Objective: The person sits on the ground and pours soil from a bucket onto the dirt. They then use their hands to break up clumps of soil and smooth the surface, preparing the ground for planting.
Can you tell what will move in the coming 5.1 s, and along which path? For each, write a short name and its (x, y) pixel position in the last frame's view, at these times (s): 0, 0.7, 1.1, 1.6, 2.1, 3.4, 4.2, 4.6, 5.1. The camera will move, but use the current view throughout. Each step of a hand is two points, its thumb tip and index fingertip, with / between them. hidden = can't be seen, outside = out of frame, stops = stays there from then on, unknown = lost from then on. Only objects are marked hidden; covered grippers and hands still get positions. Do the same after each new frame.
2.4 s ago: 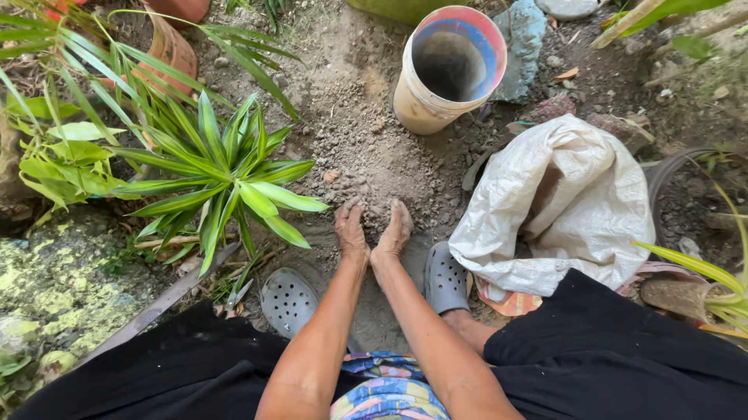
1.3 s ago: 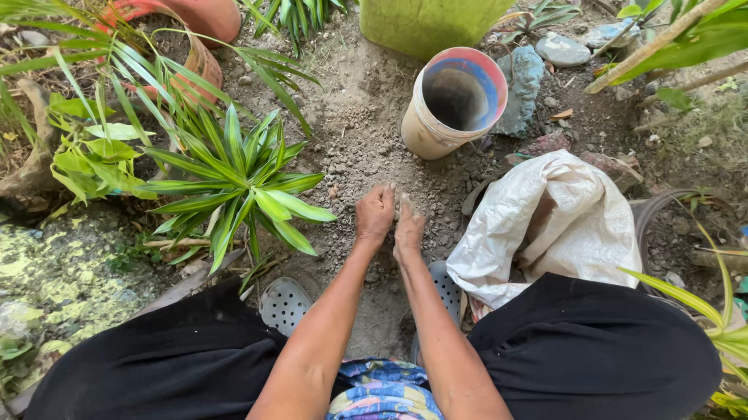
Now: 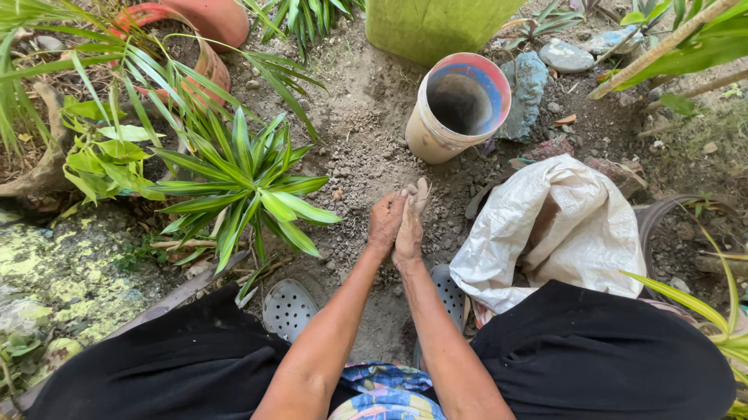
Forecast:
clumpy gray-brown soil: (404, 205) (402, 214) (400, 211) (411, 213) (404, 214) (413, 216) (397, 219) (396, 213) (405, 218)
left hand: (405, 193)/(407, 196) (395, 195)/(404, 188) (405, 193)/(402, 171) (431, 205)/(438, 185) (405, 180)/(412, 179) (383, 148)/(395, 165) (407, 183)/(405, 160) (405, 188)/(399, 163) (372, 170)/(374, 161)
right hand: (412, 199)/(420, 181) (426, 193)/(404, 180) (414, 198)/(396, 190) (433, 197)/(404, 180) (431, 189)/(398, 191) (431, 188)/(421, 198) (406, 200)/(389, 191) (412, 199)/(395, 199) (421, 190)/(414, 209)

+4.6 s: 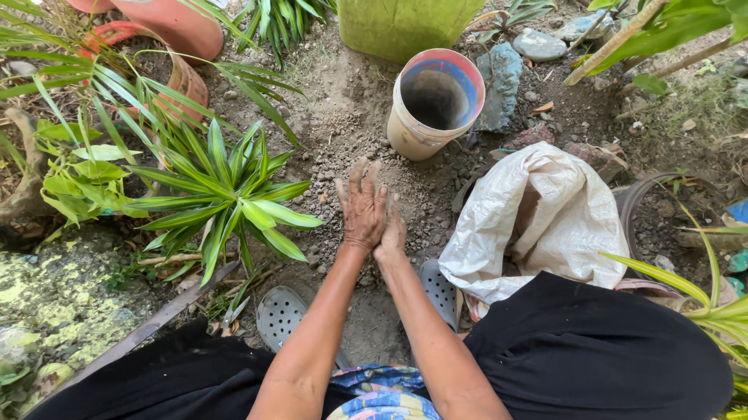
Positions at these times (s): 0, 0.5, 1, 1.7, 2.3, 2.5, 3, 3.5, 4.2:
clumpy gray-brown soil: (381, 213) (390, 217) (396, 198) (386, 211) (384, 212) (378, 210) (387, 215) (372, 207) (371, 208)
left hand: (385, 188)/(377, 163) (355, 171)/(356, 163) (386, 155)/(383, 146) (369, 189)/(371, 176) (357, 195)/(358, 190) (366, 200)/(368, 188) (364, 214)/(373, 214) (338, 154)/(331, 143) (351, 182)/(351, 178)
right hand: (396, 198)/(379, 198) (404, 188)/(398, 207) (393, 194)/(389, 181) (400, 189)/(386, 201) (407, 195)/(389, 190) (399, 201)/(391, 193) (401, 203)/(391, 195) (421, 196)/(438, 187) (404, 182)/(404, 176)

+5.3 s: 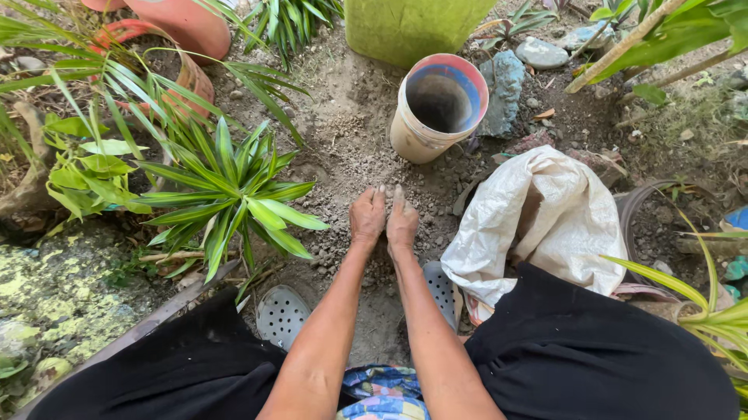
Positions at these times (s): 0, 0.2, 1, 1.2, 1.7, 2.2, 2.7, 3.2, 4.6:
clumpy gray-brown soil: (387, 210) (389, 210) (396, 215) (399, 214) (387, 234) (365, 231) (391, 220) (394, 209) (396, 216)
left hand: (381, 188)/(380, 200) (377, 183)/(380, 208) (382, 194)/(383, 198) (385, 185)/(383, 200) (371, 196)/(373, 195) (316, 214)/(311, 207) (392, 207)/(393, 197) (394, 197)/(396, 187) (400, 204)/(405, 194)
right hand: (399, 192)/(388, 206) (416, 192)/(397, 198) (419, 194)/(409, 199) (422, 189)/(410, 203) (426, 205)/(427, 202) (433, 210)/(421, 204) (413, 209)/(397, 199) (401, 193)/(397, 186) (400, 202)/(400, 190)

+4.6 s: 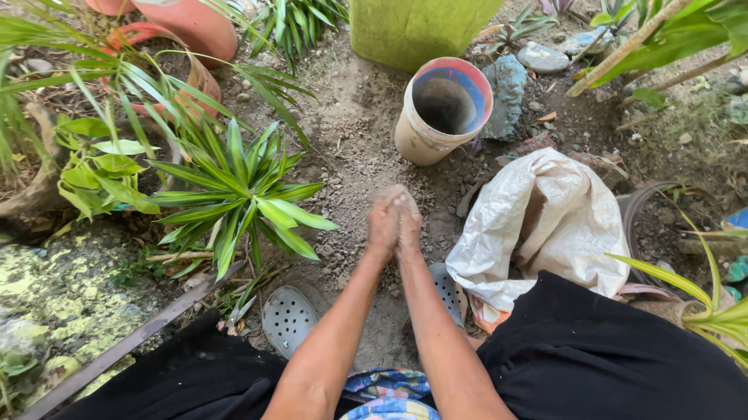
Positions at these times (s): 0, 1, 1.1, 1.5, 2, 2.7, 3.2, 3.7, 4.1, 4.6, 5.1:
clumpy gray-brown soil: (396, 212) (392, 207) (393, 214) (405, 213) (393, 212) (376, 226) (369, 241) (386, 215) (395, 210) (391, 214) (400, 215)
left hand: (400, 201)/(405, 191) (379, 186)/(384, 196) (389, 193)/(394, 188) (414, 201)/(400, 181) (386, 204)/(371, 184) (337, 234)/(323, 237) (342, 231)/(336, 234) (377, 197)/(382, 191) (388, 200)/(387, 191) (372, 191)/(385, 198) (409, 196)/(400, 176)
right hand: (399, 199)/(398, 187) (411, 193)/(399, 197) (403, 198)/(397, 187) (415, 199)/(403, 183) (401, 196)/(398, 195) (407, 187)/(389, 201) (399, 221)/(397, 215) (399, 200)/(389, 191) (407, 198)/(405, 183) (417, 204)/(400, 192) (421, 195)/(400, 181)

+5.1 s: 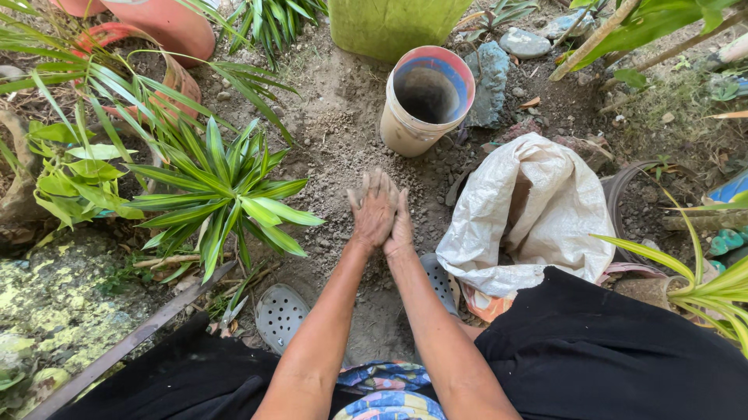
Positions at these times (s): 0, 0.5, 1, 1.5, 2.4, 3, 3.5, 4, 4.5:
clumpy gray-brown soil: (386, 210) (385, 202) (387, 204) (392, 197) (400, 207) (391, 196) (380, 189) stops
left hand: (395, 191)/(385, 171) (370, 164)/(398, 155) (397, 178)/(398, 199) (377, 179)/(379, 172) (394, 194)/(400, 192) (356, 184)/(363, 182) (381, 163)/(382, 161) (388, 179)/(388, 166) (385, 165)/(369, 139)
right hand: (407, 189)/(386, 176) (409, 180)/(396, 200) (393, 191)/(380, 188) (410, 176)/(389, 172) (437, 178)/(383, 179) (394, 178)/(387, 174) (388, 169)/(382, 175) (385, 173)/(368, 171) (395, 172)/(373, 162)

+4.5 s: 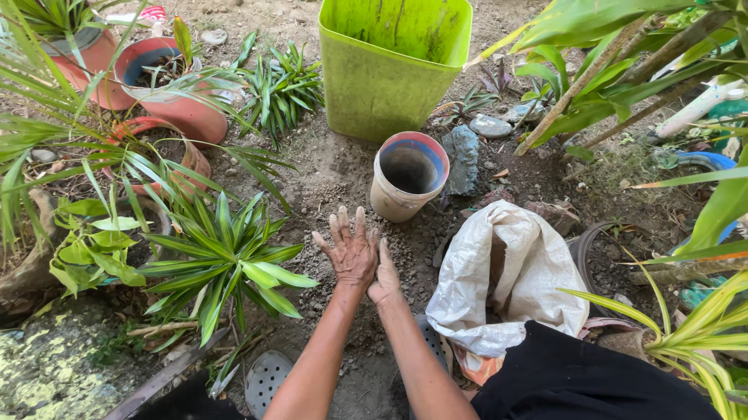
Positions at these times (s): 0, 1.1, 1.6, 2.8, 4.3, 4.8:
clumpy gray-brown soil: (370, 259) (372, 259) (372, 259) (386, 252) (375, 253) (380, 256)
left hand: (375, 232)/(360, 210) (397, 254)/(382, 257) (361, 234)/(373, 231) (364, 260)/(354, 267) (377, 245)/(376, 235) (378, 242)/(371, 250)
right hand: (384, 238)/(364, 230) (347, 272)/(343, 267) (376, 238)/(364, 239) (392, 235)/(381, 232) (383, 234)/(373, 235) (383, 234)/(378, 259)

